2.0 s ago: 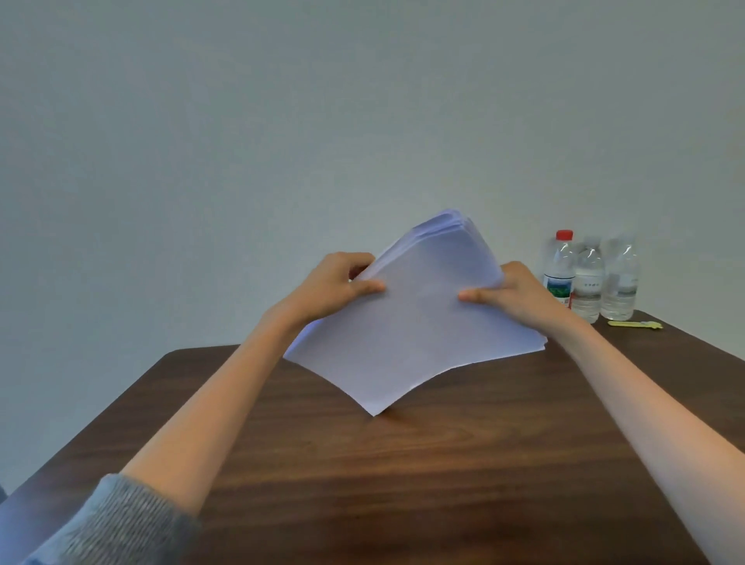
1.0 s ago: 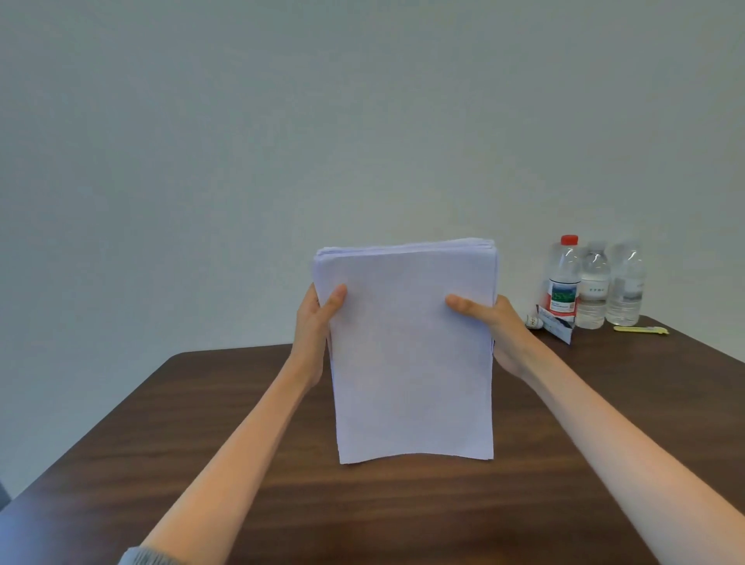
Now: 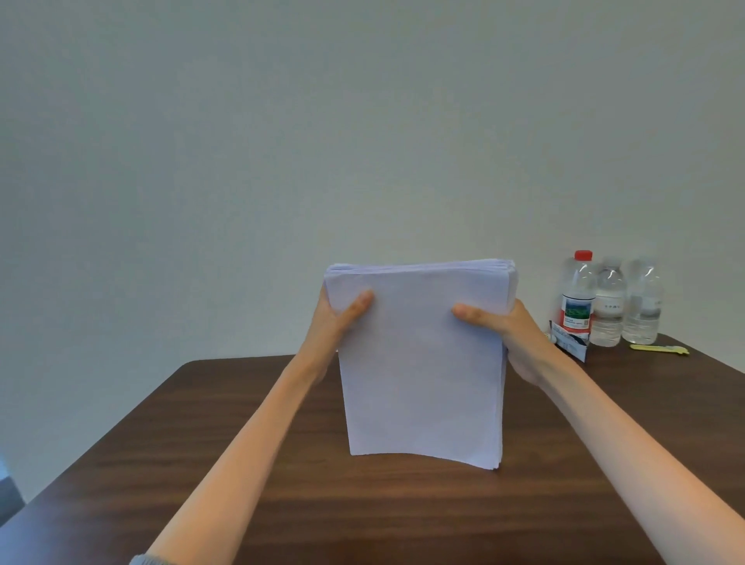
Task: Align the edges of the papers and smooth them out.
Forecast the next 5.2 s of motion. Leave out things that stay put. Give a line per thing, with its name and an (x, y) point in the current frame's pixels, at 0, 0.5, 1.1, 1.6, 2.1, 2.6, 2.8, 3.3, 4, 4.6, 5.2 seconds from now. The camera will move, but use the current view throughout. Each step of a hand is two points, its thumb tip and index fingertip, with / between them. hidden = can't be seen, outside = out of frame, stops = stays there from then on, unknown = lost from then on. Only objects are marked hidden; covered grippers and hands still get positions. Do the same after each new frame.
stack of white paper: (423, 365) (427, 364) (430, 366) (426, 362) (429, 364) (428, 366) (429, 366) (424, 352) (415, 374) (436, 328) (422, 360)
left hand: (369, 289)/(357, 273) (354, 248)/(361, 278) (347, 261)/(342, 287) (389, 329)/(394, 309) (392, 330)/(397, 307) (383, 333)/(387, 309) (391, 332)/(395, 314) (396, 324)/(393, 310) (382, 359)/(387, 338) (356, 296)/(353, 275) (368, 321)/(362, 321)
right hand: (459, 310)/(452, 291) (464, 312)/(455, 287) (464, 311)/(456, 290) (463, 305)/(465, 281) (476, 281)/(473, 233) (485, 324)/(467, 291) (458, 328)/(457, 303) (456, 321)/(459, 311) (449, 362)/(442, 334) (449, 308)/(452, 307) (483, 337)/(489, 330)

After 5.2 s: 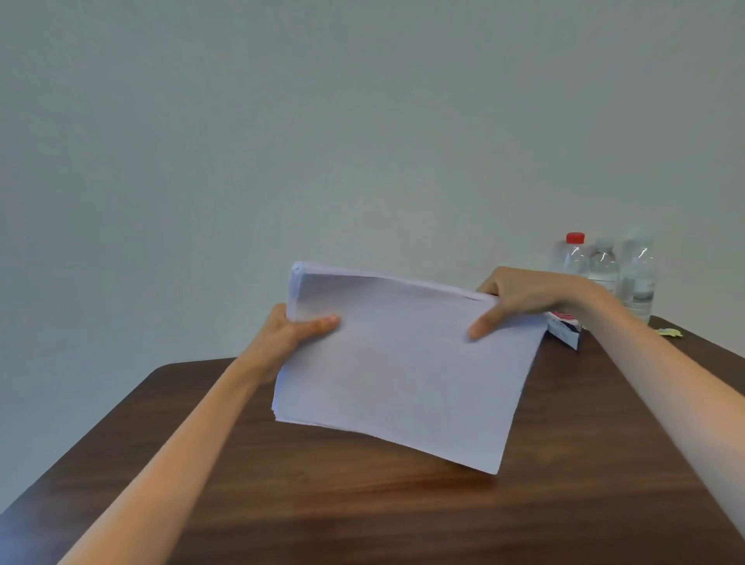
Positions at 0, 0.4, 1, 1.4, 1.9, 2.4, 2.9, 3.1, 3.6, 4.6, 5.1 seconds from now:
stack of white paper: (405, 365) (401, 359) (415, 389) (418, 398) (430, 373) (417, 346) (389, 337) (406, 341) (409, 373) (356, 361) (217, 392)
left hand: (342, 325)/(337, 323) (323, 338)/(328, 326) (344, 385)/(350, 351) (340, 410)/(354, 376) (336, 338)/(339, 316) (401, 270)/(399, 283) (325, 267)/(315, 296) (327, 288)/(327, 310) (345, 307)/(342, 282) (307, 294)/(307, 286) (179, 322)/(197, 336)
right hand: (471, 336)/(478, 327) (466, 344)/(460, 323) (482, 366)/(470, 334) (481, 381)/(468, 349) (481, 349)/(475, 322) (452, 302)/(449, 292) (473, 277)/(471, 270) (460, 286)/(450, 276) (456, 326)/(438, 300) (386, 302)/(381, 299) (245, 338)/(248, 354)

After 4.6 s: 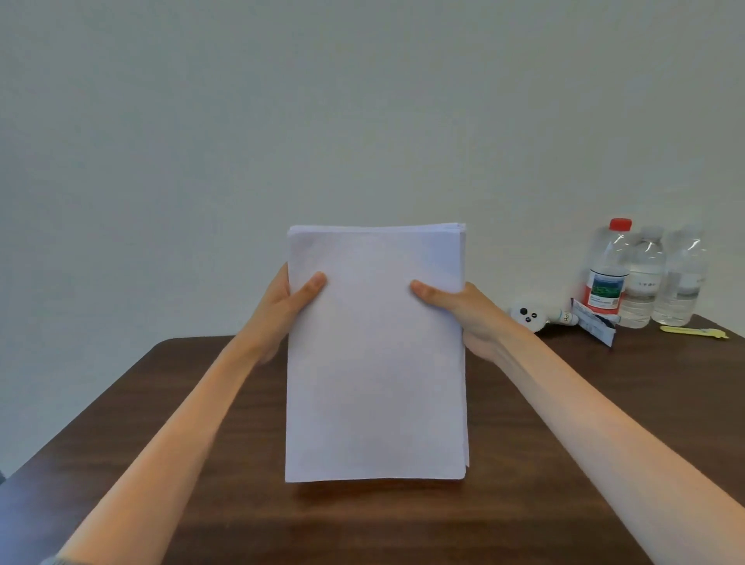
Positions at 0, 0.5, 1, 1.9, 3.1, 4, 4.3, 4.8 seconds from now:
stack of white paper: (376, 352) (222, 376) (190, 400) (186, 383) (184, 386) (184, 387) (177, 378) (185, 385)
left hand: (324, 275)/(323, 265) (182, 298)/(201, 314) (166, 342)/(158, 367) (123, 456)/(124, 394) (72, 486)/(93, 430) (57, 492)/(83, 442) (95, 471)/(87, 404) (160, 376)/(137, 362)
right hand: (413, 287)/(406, 283) (253, 319)/(256, 336) (262, 350)/(257, 358) (191, 431)/(243, 394) (184, 484)/(220, 433) (189, 476)/(227, 421) (153, 470)/(241, 403) (219, 388)/(267, 363)

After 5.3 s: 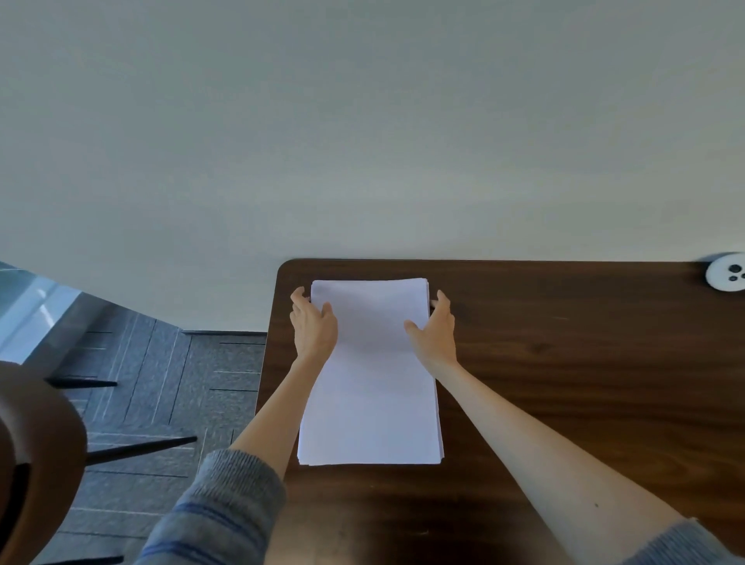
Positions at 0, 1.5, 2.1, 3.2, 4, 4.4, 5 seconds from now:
left hand: (322, 306)/(302, 289) (360, 315)/(354, 286) (357, 383)/(352, 349) (351, 371)/(355, 368) (321, 439)/(294, 419) (329, 454)/(309, 430) (316, 455)/(302, 428)
right hand: (410, 322)/(442, 292) (397, 316)/(408, 284) (387, 387)/(392, 354) (400, 376)/(388, 368) (440, 453)/(444, 430) (439, 447)/(438, 431) (450, 447)/(443, 445)

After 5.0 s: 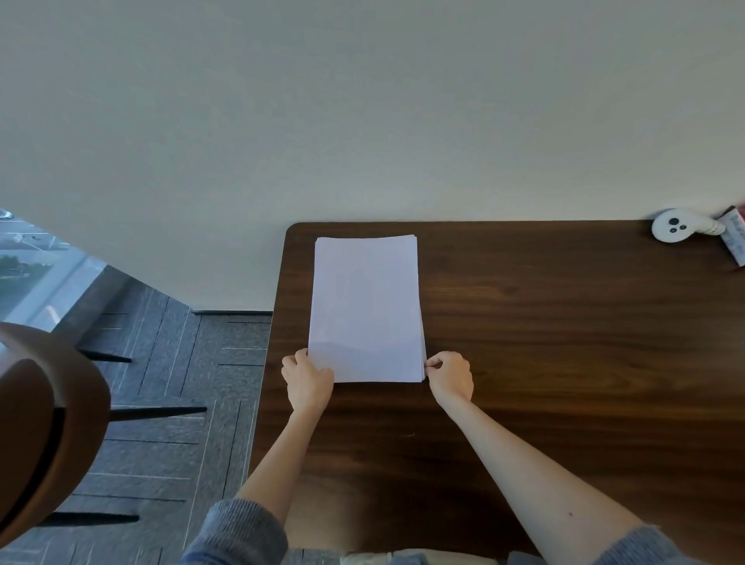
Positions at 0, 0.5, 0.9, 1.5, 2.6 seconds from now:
left hand: (320, 374)/(308, 355) (325, 372)/(313, 360) (323, 370)/(312, 357) (321, 369)/(311, 356) (339, 388)/(311, 345)
right hand: (432, 367)/(427, 367) (415, 364)/(426, 372) (422, 361)/(425, 370) (430, 360)/(438, 351) (415, 382)/(425, 341)

